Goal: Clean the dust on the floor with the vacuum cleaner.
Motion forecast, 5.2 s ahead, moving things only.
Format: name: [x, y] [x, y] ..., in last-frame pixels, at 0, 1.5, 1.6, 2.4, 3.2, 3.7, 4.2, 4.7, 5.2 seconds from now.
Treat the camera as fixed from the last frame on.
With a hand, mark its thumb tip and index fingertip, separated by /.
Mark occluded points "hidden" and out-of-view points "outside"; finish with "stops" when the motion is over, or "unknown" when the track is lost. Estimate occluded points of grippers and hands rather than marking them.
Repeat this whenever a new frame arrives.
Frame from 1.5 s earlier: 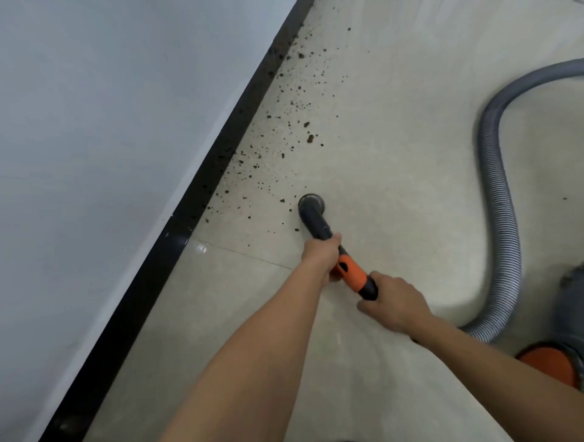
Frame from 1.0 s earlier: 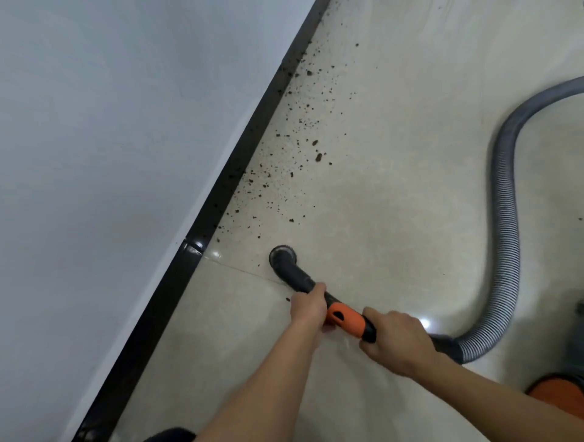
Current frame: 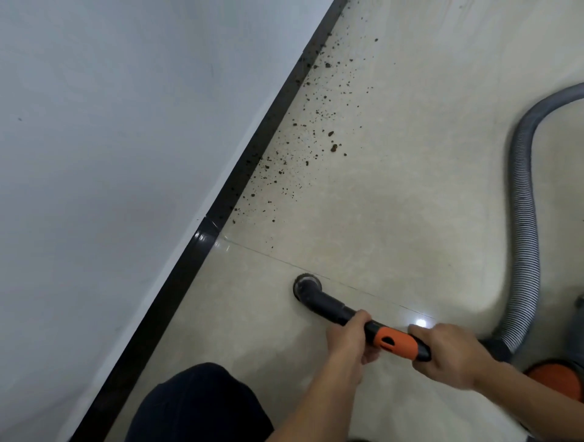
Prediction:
vacuum hose with black and orange brush handle: [394, 342] [314, 268] [304, 261] [306, 208] [323, 211] [315, 188] [366, 209] [350, 206] [351, 190]
left hand: [373, 321]/[367, 326] [288, 248]/[285, 256] [277, 240]/[277, 250] [284, 183]/[282, 198] [307, 182]/[303, 197] [306, 161]/[300, 173] [361, 179]/[352, 194] [345, 180]/[339, 195] [345, 164]/[339, 176]
right hand: [417, 358]/[416, 344] [329, 279]/[328, 269] [319, 271]/[318, 262] [315, 222]/[318, 215] [329, 223]/[335, 217] [319, 200]/[326, 194] [366, 224]/[376, 218] [359, 218]/[363, 212] [358, 203]/[364, 197]

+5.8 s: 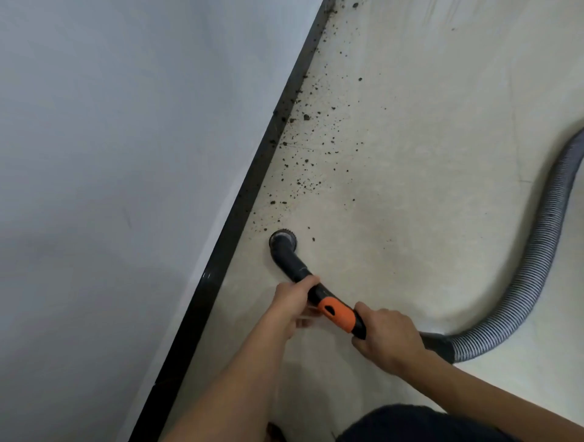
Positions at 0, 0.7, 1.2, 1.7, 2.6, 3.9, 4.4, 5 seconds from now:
vacuum hose with black and orange brush handle: [337, 314] [317, 314] [311, 240] [313, 309] [402, 347] [404, 180] [394, 226] [381, 235]
left hand: [322, 280]/[317, 291] [305, 291]/[300, 297] [300, 215]/[292, 225] [304, 283]/[300, 295] [402, 311]/[382, 318] [402, 156]/[391, 166] [383, 199]/[372, 214] [368, 210]/[360, 224]
right hand: [350, 330]/[352, 316] [335, 328]/[335, 313] [325, 257]/[328, 247] [330, 322]/[333, 309] [413, 367]/[421, 359] [413, 200]/[417, 192] [410, 238]/[409, 231] [397, 244]/[393, 235]

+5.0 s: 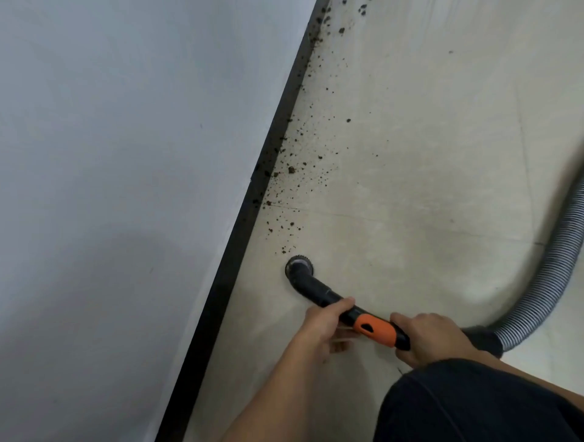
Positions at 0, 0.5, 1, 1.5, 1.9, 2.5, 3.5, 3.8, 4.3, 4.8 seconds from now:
vacuum hose with black and orange brush handle: [375, 330] [341, 265] [315, 274] [320, 240] [324, 196] [337, 250] [399, 259] [390, 244] [404, 230] [414, 192]
left hand: [358, 303]/[351, 311] [334, 239]/[324, 247] [302, 250]/[289, 259] [303, 223]/[298, 225] [311, 177]/[306, 181] [312, 219]/[303, 232] [385, 221]/[373, 232] [381, 209]/[368, 220] [399, 198]/[389, 206] [413, 163]/[392, 183]
right hand: [394, 343]/[389, 328] [356, 286]/[360, 276] [333, 287]/[333, 276] [332, 253]/[334, 244] [336, 208]/[337, 200] [344, 258]/[346, 248] [403, 277]/[412, 271] [397, 259]/[405, 252] [410, 249]/[421, 241] [425, 214]/[432, 206]

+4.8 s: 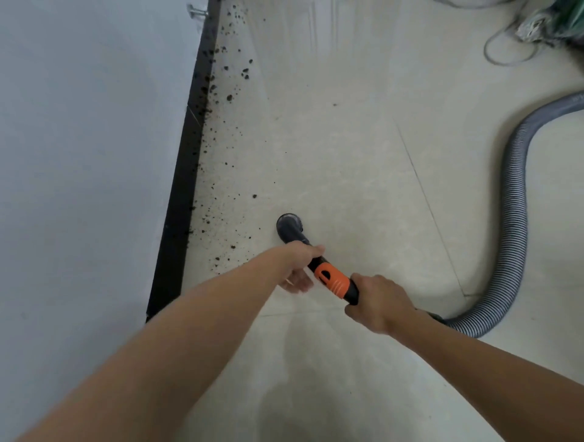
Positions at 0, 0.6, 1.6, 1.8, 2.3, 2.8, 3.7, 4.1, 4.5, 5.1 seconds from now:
vacuum hose with black and orange brush handle: [332, 279] [321, 278] [286, 289] [272, 295] [249, 283] [242, 260] [267, 307] [294, 271] [277, 262] [310, 191]
left hand: [323, 247]/[309, 269] [297, 253]/[298, 266] [261, 272]/[266, 282] [248, 268]/[255, 281] [231, 255]/[234, 267] [218, 237]/[224, 248] [246, 275]/[250, 288] [278, 237]/[281, 251] [264, 233]/[264, 244] [301, 164]/[300, 174]
right hand: [349, 303]/[353, 292] [347, 299]/[341, 285] [310, 299]/[304, 284] [291, 310]/[292, 291] [259, 308]/[270, 296] [264, 272]/[264, 260] [286, 323]/[288, 306] [307, 293]/[312, 276] [292, 280]/[297, 265] [320, 211]/[328, 201]

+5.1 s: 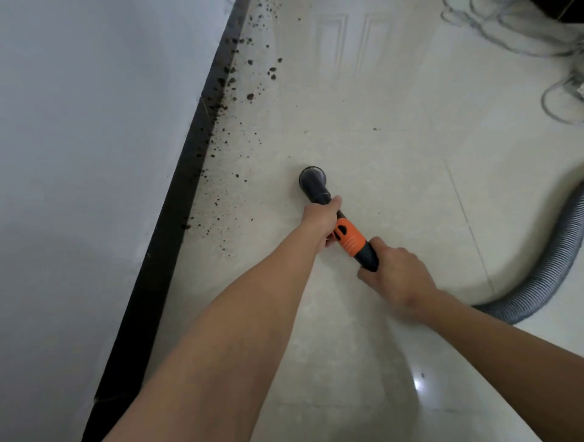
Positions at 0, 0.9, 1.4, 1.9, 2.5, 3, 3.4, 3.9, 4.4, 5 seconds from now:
vacuum hose with black and orange brush handle: [349, 236] [329, 274] [300, 275] [304, 200] [281, 262] [277, 208] [277, 231] [290, 223] [271, 167] [290, 182]
left hand: [341, 199]/[335, 210] [316, 239]/[308, 258] [282, 240]/[275, 259] [291, 172]/[286, 189] [256, 244]/[267, 262] [250, 185]/[256, 206] [247, 208]/[252, 226] [264, 198]/[268, 217] [251, 144]/[251, 162] [272, 154]/[269, 173]
right hand: [361, 266]/[372, 256] [359, 297]/[358, 278] [327, 292]/[326, 272] [326, 219]/[330, 206] [315, 266]/[307, 256] [303, 210]/[296, 200] [303, 231]/[295, 220] [316, 227]/[309, 215] [293, 175]/[294, 163] [309, 190]/[310, 177]

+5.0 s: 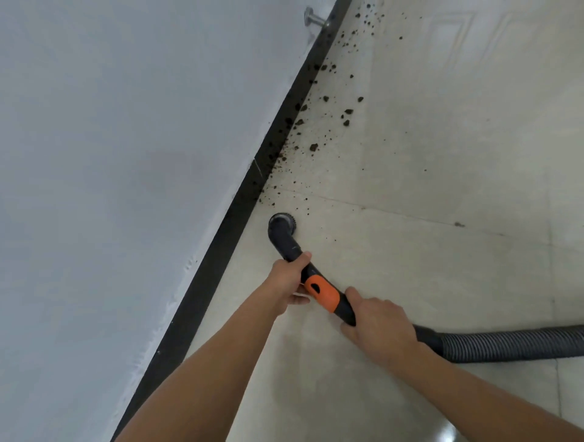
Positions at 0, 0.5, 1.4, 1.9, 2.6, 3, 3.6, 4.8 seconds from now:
vacuum hose with black and orange brush handle: [322, 293] [409, 332] [355, 257] [389, 240] [337, 221] [337, 205] [348, 167] [339, 186]
left hand: [310, 253]/[304, 266] [406, 287]/[395, 297] [349, 226]/[345, 239] [381, 211]/[373, 227] [325, 198]/[327, 217] [321, 185]/[326, 205] [333, 145]/[333, 159] [327, 164]/[328, 179]
right hand: [339, 314]/[346, 294] [426, 367]/[437, 350] [372, 281]/[379, 268] [408, 261]/[413, 250] [363, 233]/[361, 222] [365, 209]/[361, 200] [368, 172]/[366, 166] [363, 195]/[363, 186]

